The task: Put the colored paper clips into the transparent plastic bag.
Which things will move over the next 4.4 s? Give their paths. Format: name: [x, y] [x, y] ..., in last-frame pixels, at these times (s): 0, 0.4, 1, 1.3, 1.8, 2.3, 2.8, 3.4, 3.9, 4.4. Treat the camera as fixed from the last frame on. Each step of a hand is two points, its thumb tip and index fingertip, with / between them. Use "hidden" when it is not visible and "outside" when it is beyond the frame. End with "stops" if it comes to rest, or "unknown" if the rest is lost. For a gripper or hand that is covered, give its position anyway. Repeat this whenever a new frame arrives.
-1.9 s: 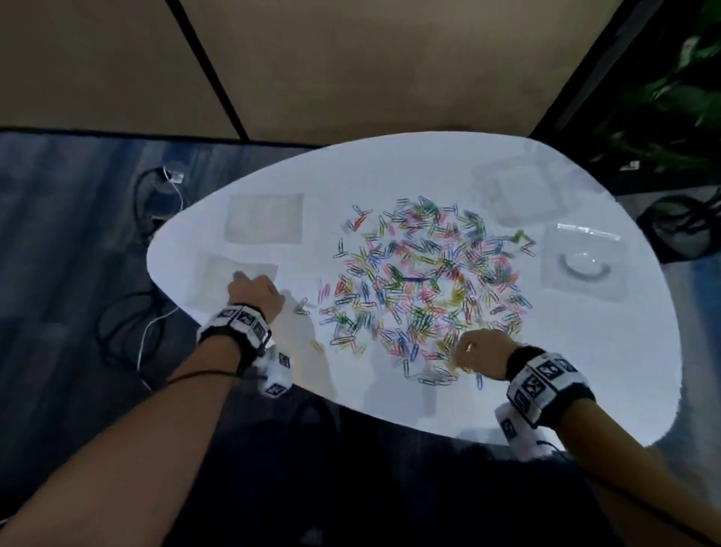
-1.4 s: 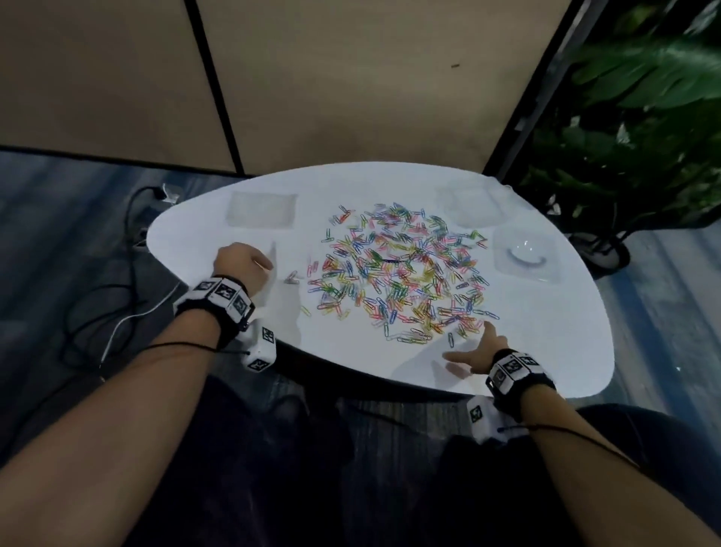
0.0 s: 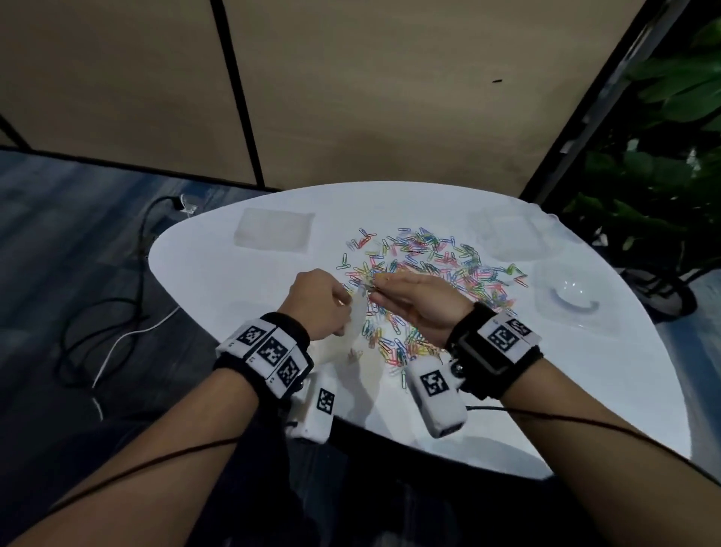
small transparent plastic bag: [356, 316] [351, 315] [365, 314] [382, 309] [384, 307] [390, 326] [394, 333] [392, 312] [382, 314] [382, 317]
pinch of colored paper clips: [367, 286] [358, 291] [369, 306] hidden hidden hidden hidden hidden hidden hidden
left hand: [343, 308]/[347, 305] [344, 295]/[353, 288] [351, 290]/[359, 282] [370, 286]/[380, 283] [389, 272]/[389, 277] [387, 298]/[390, 298] [396, 294]/[404, 290] [382, 282]/[388, 278] [370, 288]/[378, 283] [372, 289]/[382, 285]
right hand: [381, 284]/[376, 283] [355, 305]/[357, 291] [384, 297]/[373, 288] [501, 383]/[513, 340] [487, 365]/[473, 364] [457, 293]/[454, 291] [416, 306]/[401, 304] [504, 408]/[518, 352] [473, 361]/[459, 334] [474, 327]/[477, 325]

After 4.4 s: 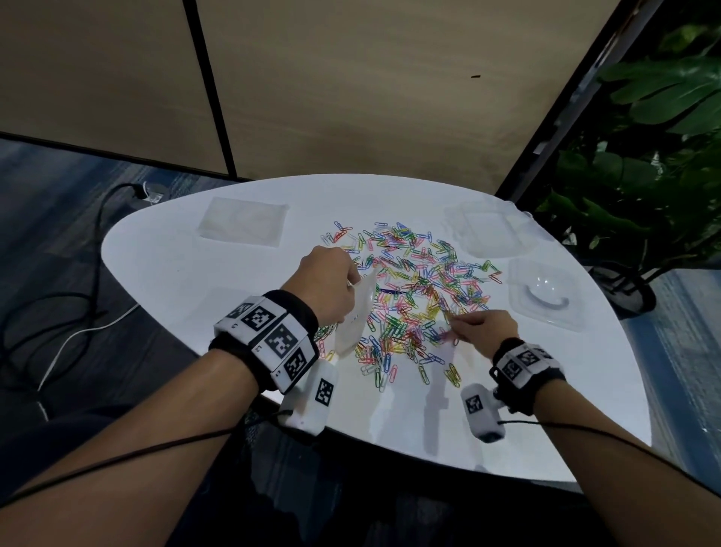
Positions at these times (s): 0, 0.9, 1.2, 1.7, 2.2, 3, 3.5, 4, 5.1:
small transparent plastic bag: [356, 314] [365, 315] [359, 301] [351, 307] [349, 306] [359, 326] [352, 299] [323, 305] [302, 322]
left hand: [345, 285]/[356, 280] [356, 282]/[368, 279] [342, 274]/[355, 270] [337, 277]/[347, 272] [339, 279]/[350, 271] [355, 283]/[370, 288] [340, 270]/[352, 269] [308, 265]/[320, 266] [297, 288]/[309, 285]
right hand: [449, 324]/[452, 322] [393, 297]/[376, 294] [448, 385]/[456, 347] [414, 338]/[403, 328] [418, 286]/[419, 284] [373, 299]/[361, 312] [433, 359]/[437, 330] [378, 377]/[383, 335] [324, 296]/[326, 287]

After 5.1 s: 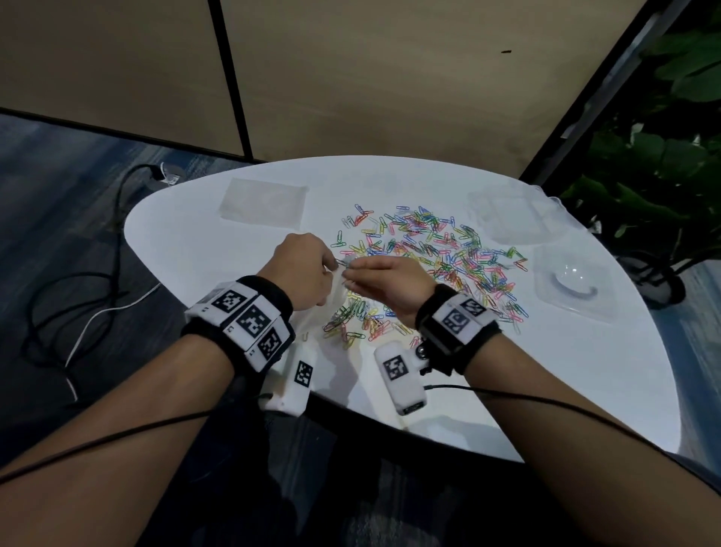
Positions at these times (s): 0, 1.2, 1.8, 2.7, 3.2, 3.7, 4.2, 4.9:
small transparent plastic bag: [328, 305] [241, 261] [262, 277] [276, 299] [275, 269] [264, 271] [273, 276] [303, 306]
left hand: [323, 270]/[335, 267] [220, 233]/[234, 230] [241, 248]/[259, 247] [273, 252]/[286, 247] [250, 246]/[268, 242] [242, 246]/[257, 239] [250, 251]/[270, 250] [298, 267]/[309, 265]
right hand: [350, 279]/[353, 270] [294, 289]/[282, 275] [343, 312]/[336, 315] [286, 277]/[268, 264] [311, 239]/[288, 239] [328, 352]/[307, 321] [364, 310]/[360, 312] [317, 264]/[308, 265]

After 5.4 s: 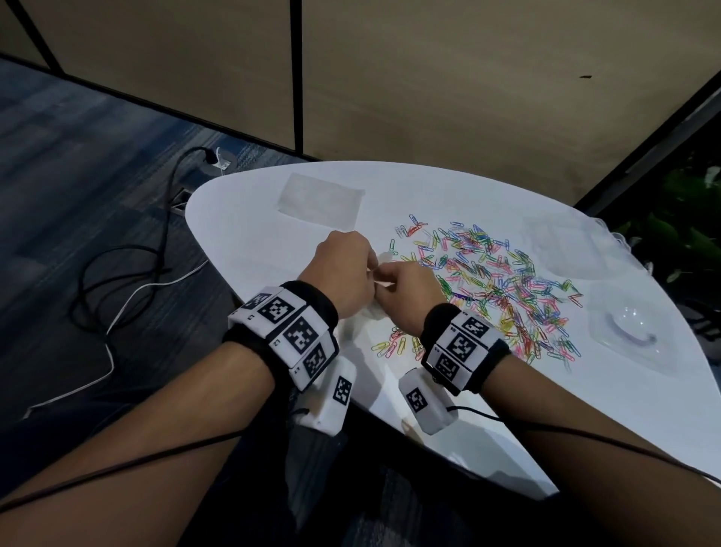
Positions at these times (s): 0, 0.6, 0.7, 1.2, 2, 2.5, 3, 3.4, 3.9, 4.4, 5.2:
small transparent plastic bag: [370, 307] [352, 288] [348, 287] [350, 292] [350, 312] [353, 288] [360, 291] [359, 291] [361, 313] [368, 320] [370, 290]
left hand: [363, 274]/[377, 280] [335, 262]/[351, 264] [330, 263]/[347, 261] [334, 266]/[349, 270] [352, 272]/[365, 272] [341, 260]/[352, 258] [344, 268]/[360, 266] [344, 265]/[358, 264] [368, 276]/[378, 275] [371, 282]/[387, 291] [362, 261]/[373, 260]
right hand: [379, 284]/[363, 286] [381, 352]/[375, 318] [381, 369]/[372, 329] [414, 340]/[407, 334] [377, 291]/[361, 278] [396, 343]/[376, 319] [436, 347]/[416, 328] [438, 298]/[436, 290] [378, 287]/[377, 278] [386, 303]/[377, 305] [409, 345]/[398, 331]

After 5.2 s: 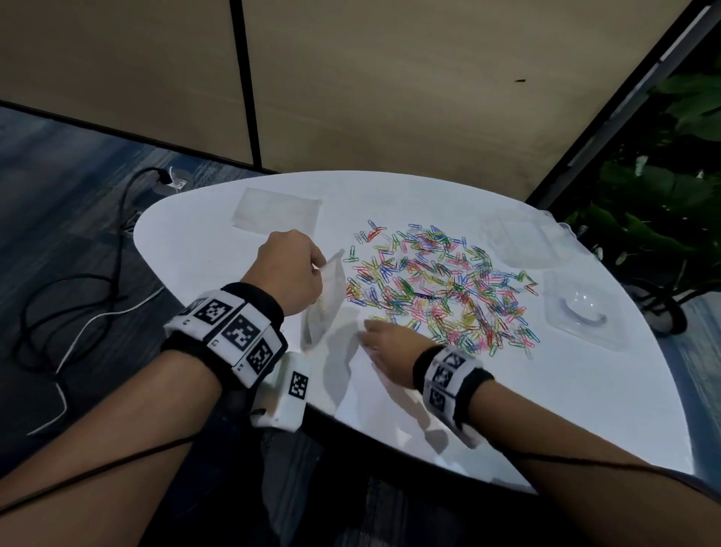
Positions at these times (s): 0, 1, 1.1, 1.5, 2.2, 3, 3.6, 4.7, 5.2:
small transparent plastic bag: [326, 298] [338, 302] [338, 301] [337, 302] [344, 305] [340, 298] [341, 304] [352, 321] [355, 324]
left hand: [315, 270]/[327, 268] [328, 277]/[341, 272] [328, 277]/[340, 272] [325, 277]/[340, 275] [331, 281]/[345, 277] [325, 274]/[340, 268] [326, 279]/[341, 276] [349, 288]/[363, 284] [356, 288]/[370, 284]
right hand: [373, 349]/[363, 336] [410, 327]/[406, 328] [395, 329]/[395, 316] [402, 372]/[387, 350] [397, 273]/[395, 266] [399, 286]/[375, 286] [448, 380]/[420, 346] [377, 291]/[371, 290] [370, 306]/[356, 293]

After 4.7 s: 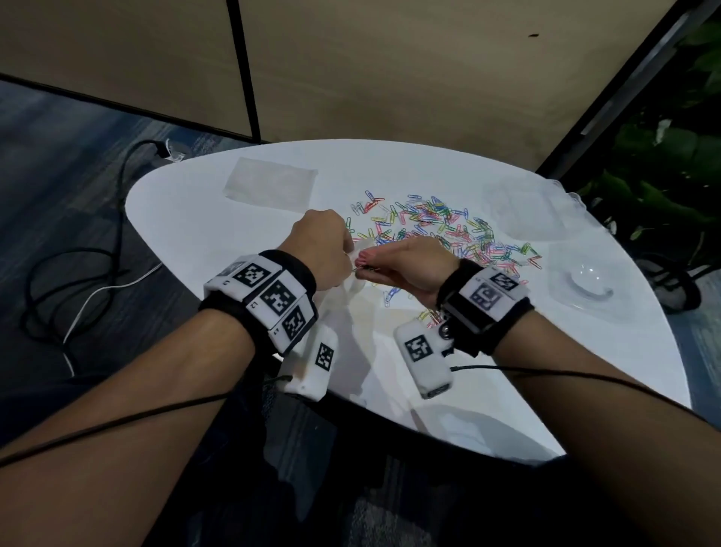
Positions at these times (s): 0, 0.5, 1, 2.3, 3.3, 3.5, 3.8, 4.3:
small transparent plastic bag: [341, 291] [344, 294] [352, 281] [355, 281] [341, 283] [342, 279] stops
left hand: [337, 257]/[353, 253] [345, 257]/[360, 253] [338, 255]/[355, 251] [344, 251]/[356, 249] [323, 247]/[340, 242] [322, 245]/[337, 244] [322, 245]/[338, 242] [331, 247]/[346, 245]
right hand: [367, 260]/[361, 259] [362, 276]/[348, 264] [455, 325]/[460, 291] [433, 277]/[437, 273] [441, 304]/[444, 278] [441, 331]/[453, 301] [423, 293]/[417, 268] [427, 270]/[426, 266]

